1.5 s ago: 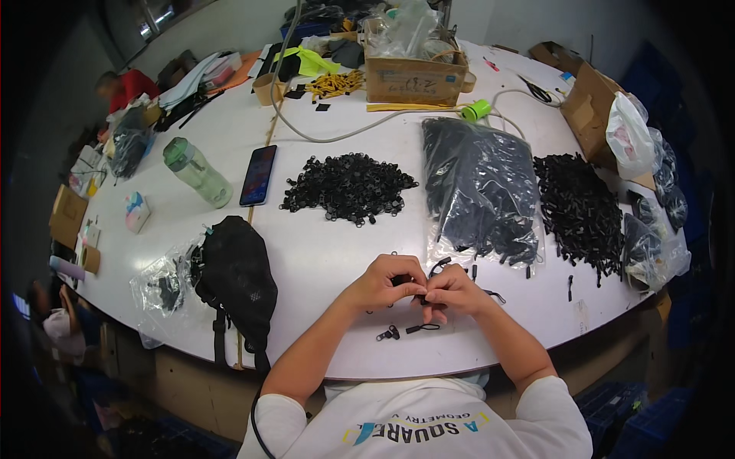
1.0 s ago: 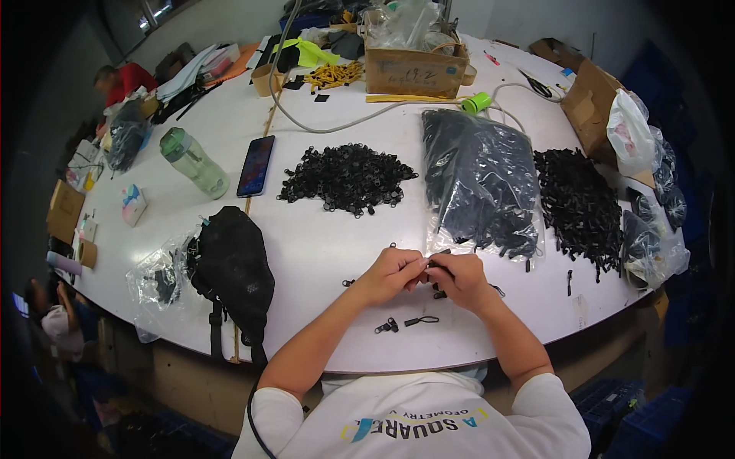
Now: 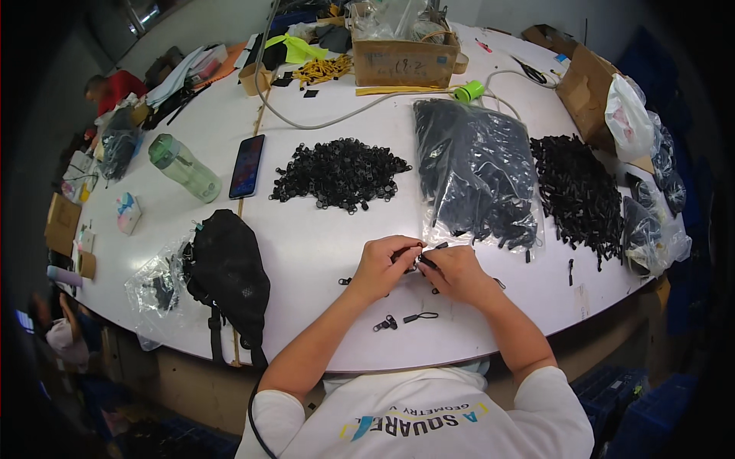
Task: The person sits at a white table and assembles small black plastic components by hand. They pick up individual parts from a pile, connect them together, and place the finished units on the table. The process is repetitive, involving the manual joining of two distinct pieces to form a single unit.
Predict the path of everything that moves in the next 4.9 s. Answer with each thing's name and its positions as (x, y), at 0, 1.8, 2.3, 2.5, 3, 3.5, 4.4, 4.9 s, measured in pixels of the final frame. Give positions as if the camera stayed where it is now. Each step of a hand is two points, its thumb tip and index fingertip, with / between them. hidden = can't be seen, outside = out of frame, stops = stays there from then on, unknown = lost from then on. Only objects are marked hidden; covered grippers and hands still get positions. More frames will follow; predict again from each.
left hand: (417, 250)/(422, 245) (419, 262)/(428, 251) (426, 260)/(430, 249) (416, 254)/(417, 248) (427, 273)/(421, 263) (407, 252)/(409, 251) (391, 236)/(388, 240) (366, 245)/(380, 226)
right hand: (423, 268)/(426, 261) (431, 264)/(436, 260) (434, 261)/(441, 261) (429, 263)/(437, 263) (417, 277)/(427, 271) (416, 273)/(428, 274) (429, 258)/(442, 248) (448, 257)/(445, 237)

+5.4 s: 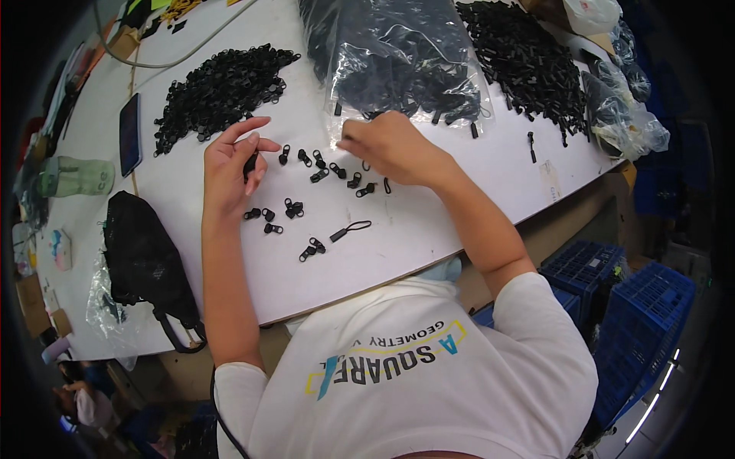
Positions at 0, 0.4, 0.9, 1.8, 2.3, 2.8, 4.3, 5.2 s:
black cord zipper pull: (348, 139) (350, 127) (367, 114) (340, 148) (330, 164) (330, 168) (327, 172) (326, 164)
black cord zipper pull: hidden (390, 145) (356, 144) hidden hidden hidden hidden (321, 180)
left hand: (257, 134)/(268, 122) (262, 140)/(276, 135) (281, 147)/(297, 126) (307, 166)/(297, 162) (305, 167)/(301, 164) (307, 159)/(300, 169) (320, 161)/(314, 170) (320, 161)/(315, 168)
right hand: (351, 143)/(366, 146) (375, 95)/(388, 132) (350, 116)/(351, 129) (333, 156)/(342, 157) (335, 171)/(330, 164) (332, 175)/(340, 167) (345, 179)/(344, 169) (343, 174)/(346, 170)

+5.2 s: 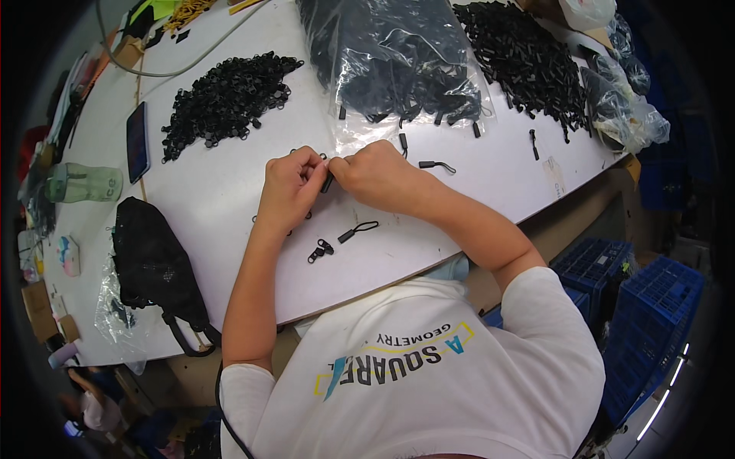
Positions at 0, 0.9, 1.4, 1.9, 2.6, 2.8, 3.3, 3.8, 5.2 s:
black cord zipper pull: (326, 184) (336, 192) (334, 192) (332, 189) (332, 203) stops
left hand: (325, 165)/(321, 172) (324, 163)/(319, 173) (328, 167)/(325, 177) (320, 152)/(325, 171) (319, 149)/(327, 150) (316, 149)/(324, 148) (321, 162)/(325, 152) (322, 161)/(324, 151) (319, 156)/(320, 146)
right hand: (348, 177)/(351, 173) (355, 179)/(350, 172) (350, 184)/(351, 175) (337, 176)/(338, 164) (334, 171)/(340, 165) (330, 174)/(335, 167) (334, 165)/(347, 160) (337, 170)/(350, 162) (332, 173)/(342, 164)

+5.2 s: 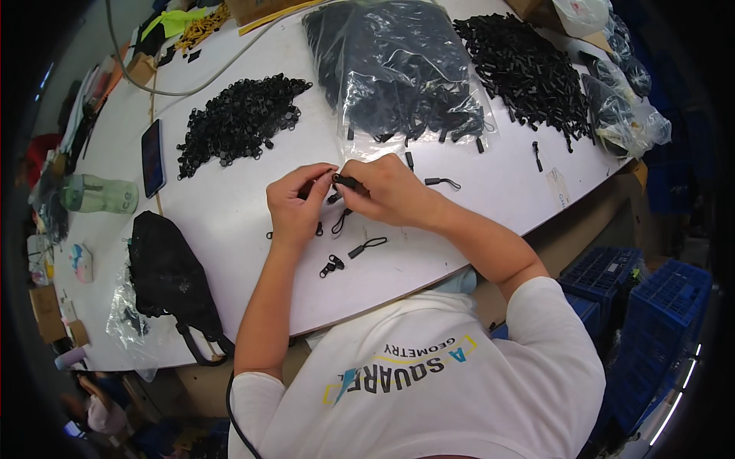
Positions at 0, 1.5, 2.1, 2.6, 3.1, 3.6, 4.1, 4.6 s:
left hand: (331, 174)/(331, 165) (346, 185)/(340, 183) (331, 172)/(325, 174) (333, 177)/(332, 177) (329, 181)/(325, 188) (315, 184)/(299, 199) (284, 178)/(280, 151) (262, 148)/(280, 134)
right hand: (342, 191)/(352, 183) (350, 199)/(358, 190) (346, 198)/(369, 201) (348, 196)/(357, 191) (345, 201)/(360, 193) (348, 202)/(368, 191) (482, 73)/(468, 65) (354, 165)/(365, 186)

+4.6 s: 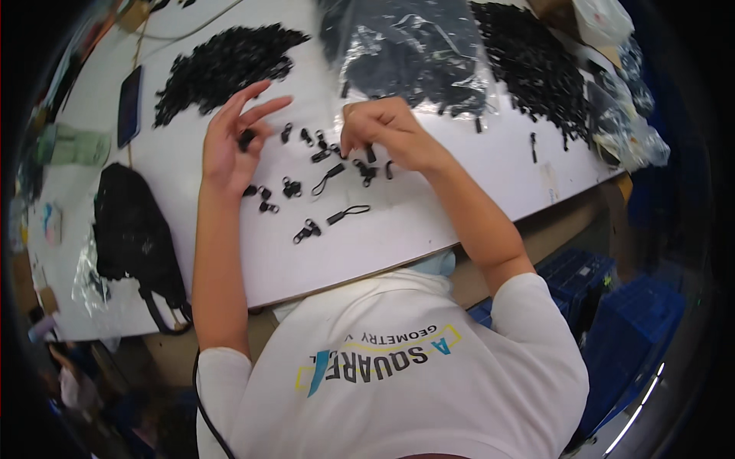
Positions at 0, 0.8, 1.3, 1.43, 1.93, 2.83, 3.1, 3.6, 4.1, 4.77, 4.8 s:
black cord zipper pull: (369, 150) (335, 150) (336, 150) (336, 147) (340, 136) (342, 139) (338, 142) (322, 151) (327, 148) (333, 134) (333, 134)
black zipper slider: hidden (262, 131) (263, 123) (264, 121) (265, 114) (293, 124) (296, 129) (319, 137) (322, 136) (326, 132) (326, 130)
left hand: (245, 97)/(266, 86) (263, 133)/(271, 111) (249, 115)/(256, 112) (256, 121)/(263, 115) (269, 119)/(277, 110) (287, 122)/(289, 119) (292, 125)/(291, 124) (318, 137)/(312, 141) (324, 145)/(316, 148) (317, 130)/(315, 141) (314, 126)/(314, 139)
right hand: (346, 121)/(353, 147) (329, 157)/(322, 155) (327, 155)/(326, 157) (326, 154)/(330, 157) (327, 141)/(335, 147) (328, 148)/(333, 143) (327, 148)/(330, 140) (330, 155)/(342, 154) (345, 165)/(345, 158) (329, 147)/(340, 142) (330, 144)/(340, 139)

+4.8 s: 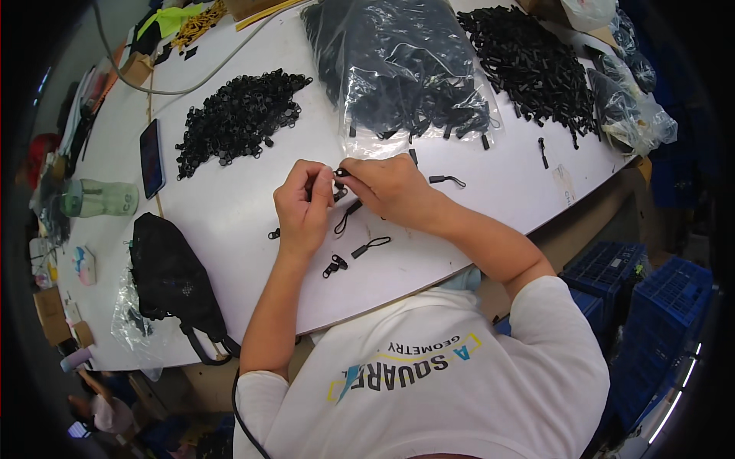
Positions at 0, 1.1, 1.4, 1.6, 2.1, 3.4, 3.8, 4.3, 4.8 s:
black cord zipper pull: (347, 174) (353, 193) (348, 182) (342, 182) (345, 182) (346, 185) (343, 198) (356, 181) hidden
black zipper slider: (340, 172) (339, 185) (339, 179) (340, 180) (338, 177) (337, 182) (339, 201) (345, 185) hidden
left hand: (328, 170)/(330, 181) (331, 178)/(335, 171) (330, 181)/(336, 170) (329, 183)/(336, 171) (325, 174)/(328, 169) (334, 178)/(332, 175) (334, 190)/(324, 195) (305, 175)/(306, 175) (275, 168)/(283, 147)
right hand: (345, 185)/(354, 179) (347, 201)/(357, 191) (344, 193)/(355, 184) (353, 192)/(358, 183) (356, 190)/(362, 181) (352, 192)/(363, 187) (352, 204)/(370, 196) (352, 197)/(360, 180) (394, 125)/(389, 125)

